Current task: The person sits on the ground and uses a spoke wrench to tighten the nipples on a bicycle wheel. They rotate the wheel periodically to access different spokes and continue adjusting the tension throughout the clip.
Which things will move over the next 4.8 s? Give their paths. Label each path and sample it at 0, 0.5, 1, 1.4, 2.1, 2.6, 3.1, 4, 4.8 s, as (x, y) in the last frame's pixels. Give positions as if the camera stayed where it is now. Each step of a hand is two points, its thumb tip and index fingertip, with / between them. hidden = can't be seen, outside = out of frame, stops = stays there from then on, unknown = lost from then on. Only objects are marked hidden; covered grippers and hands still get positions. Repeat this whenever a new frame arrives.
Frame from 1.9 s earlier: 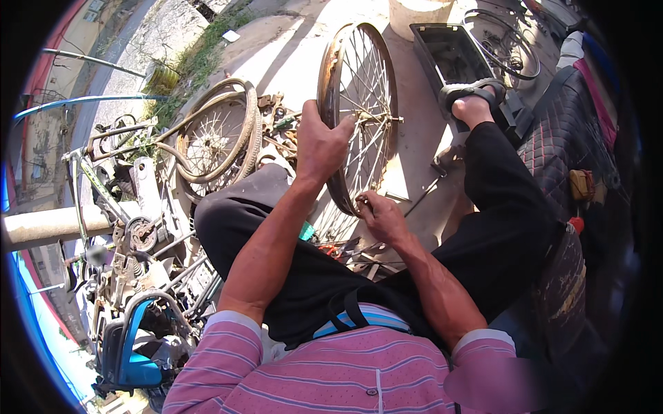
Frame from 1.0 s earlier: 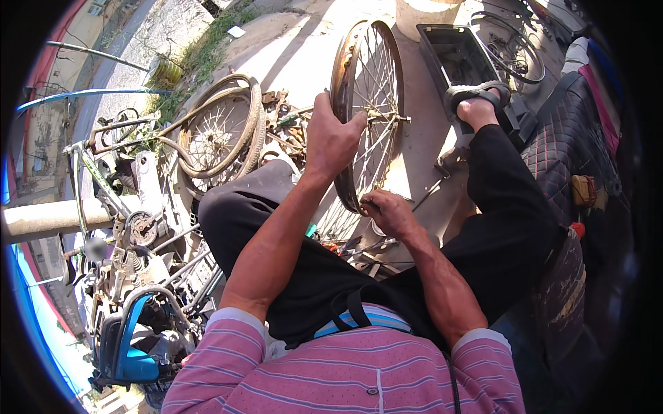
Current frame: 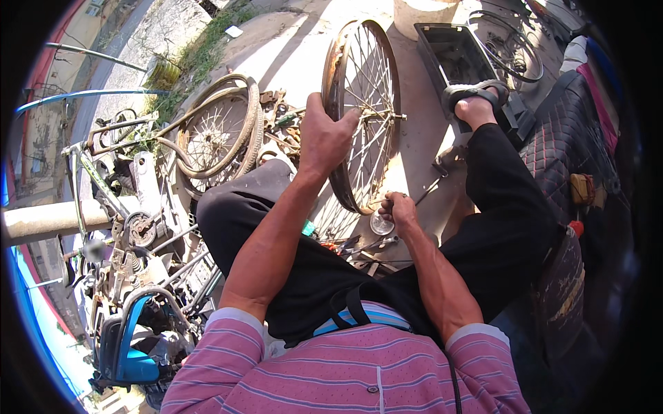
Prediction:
left hand: (355, 111)/(332, 111) (357, 112)/(334, 113) (355, 110)/(332, 110) (355, 113)/(335, 112) (373, 119)/(350, 114) (352, 111)/(327, 112) (355, 111)/(331, 110) (349, 109)/(330, 109) (346, 107)/(328, 106)

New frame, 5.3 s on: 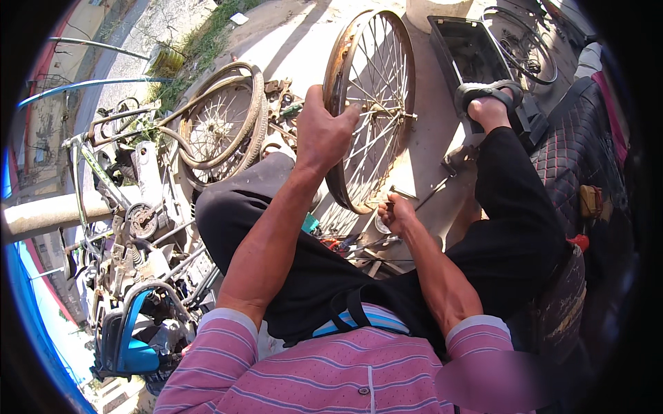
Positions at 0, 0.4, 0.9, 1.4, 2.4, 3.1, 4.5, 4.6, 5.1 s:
left hand: (356, 108)/(336, 107) (368, 115)/(347, 111) (384, 118)/(354, 106) (347, 121)/(331, 116) (342, 117)/(328, 114) (342, 117)/(327, 113) (345, 116)/(331, 115) stops
right hand: (389, 194)/(383, 199) (371, 202)/(376, 206) (372, 189)/(376, 196) (393, 187)/(390, 189) (393, 189)/(388, 192) (401, 186)/(397, 188) (388, 193)/(386, 195) (373, 197)/(378, 196) (379, 194)/(380, 190)

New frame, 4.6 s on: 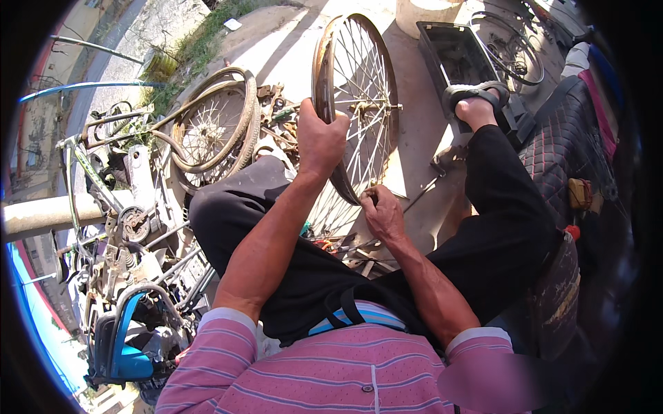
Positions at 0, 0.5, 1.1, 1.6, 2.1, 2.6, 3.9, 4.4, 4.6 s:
small metal spoke wrench: (371, 194) (380, 191) (397, 169) (392, 192) (386, 194) (386, 191) (383, 193) (386, 194) (389, 193)
right hand: (366, 196)/(371, 195) (371, 192)/(371, 189) (395, 168)/(393, 169) (402, 185)/(396, 185) (397, 188)/(392, 189) (386, 189)/(386, 189) (386, 187)/(383, 185) (393, 187)/(392, 184) (396, 186)/(395, 187)

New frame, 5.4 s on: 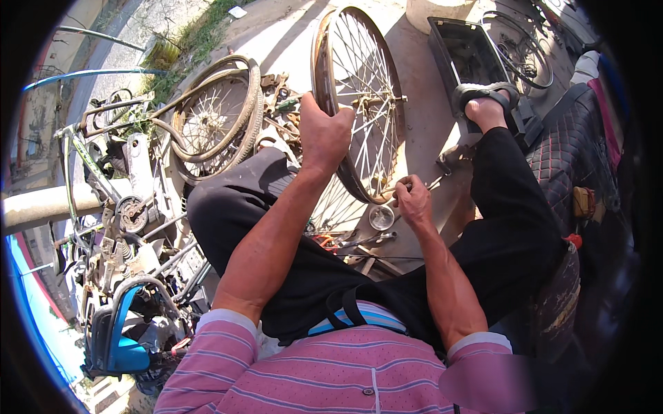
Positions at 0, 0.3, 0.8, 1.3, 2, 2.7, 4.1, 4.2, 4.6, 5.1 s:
rusty spoked bicycle wheel without tire: (362, 102) (364, 103) (374, 103) (375, 103) (375, 108) (360, 107) (377, 107) (378, 106) (371, 107) (371, 106)
small metal spoke wrench: (400, 187) (396, 191) (393, 191) (381, 188) (376, 197) (376, 185) (366, 193) (366, 193) (382, 190) (378, 199)
left hand: (346, 109)/(330, 107) (351, 110)/(335, 109) (369, 115)/(348, 111) (369, 115)/(349, 115) (383, 99)/(362, 82) (354, 86)/(335, 75) (381, 93)/(357, 79) (381, 93)/(357, 79) (369, 92)/(347, 80) (364, 91)/(339, 79)
right hand: (400, 183)/(399, 186) (394, 187)/(394, 191) (396, 185)/(394, 190) (380, 186)/(385, 190) (381, 191)/(381, 198) (374, 180)/(371, 183) (363, 194)/(366, 188) (361, 194)/(365, 189) (395, 178)/(391, 179) (397, 194)/(390, 187)

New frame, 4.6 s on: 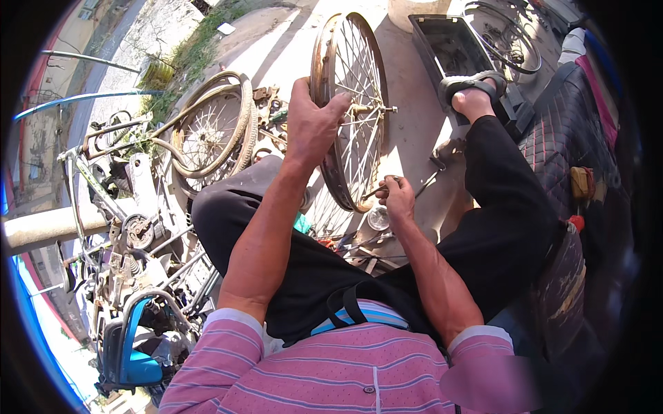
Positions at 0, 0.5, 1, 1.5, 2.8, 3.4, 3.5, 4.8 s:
small metal spoke wrench: (376, 190) (375, 200) (375, 201) (371, 203) (372, 202) (369, 202) (369, 202) (387, 190)
right hand: (388, 178)/(385, 178) (392, 193)/(386, 187) (393, 193)/(386, 188) (389, 194)/(383, 191) (382, 190)/(379, 189) (380, 191)/(378, 191) (380, 191)/(378, 190) (381, 184)/(378, 185)

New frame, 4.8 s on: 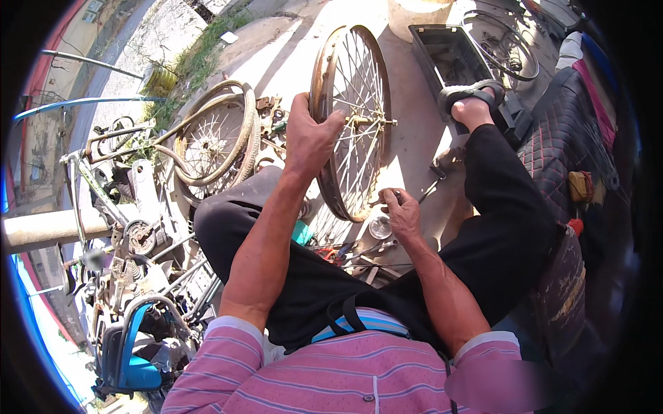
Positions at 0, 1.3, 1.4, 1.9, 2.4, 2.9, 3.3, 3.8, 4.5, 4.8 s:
small metal spoke wrench: (387, 199) (376, 209) (376, 209) (375, 212) (366, 209) (364, 213) (366, 214) (376, 199) (379, 209) (374, 209)
left hand: (341, 112)/(324, 104) (335, 108)/(319, 104) (336, 108)/(320, 104) (338, 112)/(323, 106) (353, 118)/(335, 107) (350, 115)/(332, 104) (346, 113)/(327, 103) (341, 111)/(324, 103) (336, 108)/(319, 103) (341, 114)/(324, 104)
right hand: (382, 193)/(378, 194) (389, 197)/(383, 205) (389, 199)/(382, 206) (386, 203)/(378, 208) (360, 210)/(361, 206) (361, 213)/(361, 207) (360, 215)/(361, 209) (370, 201)/(370, 199) (389, 201)/(383, 206) (383, 201)/(378, 205)

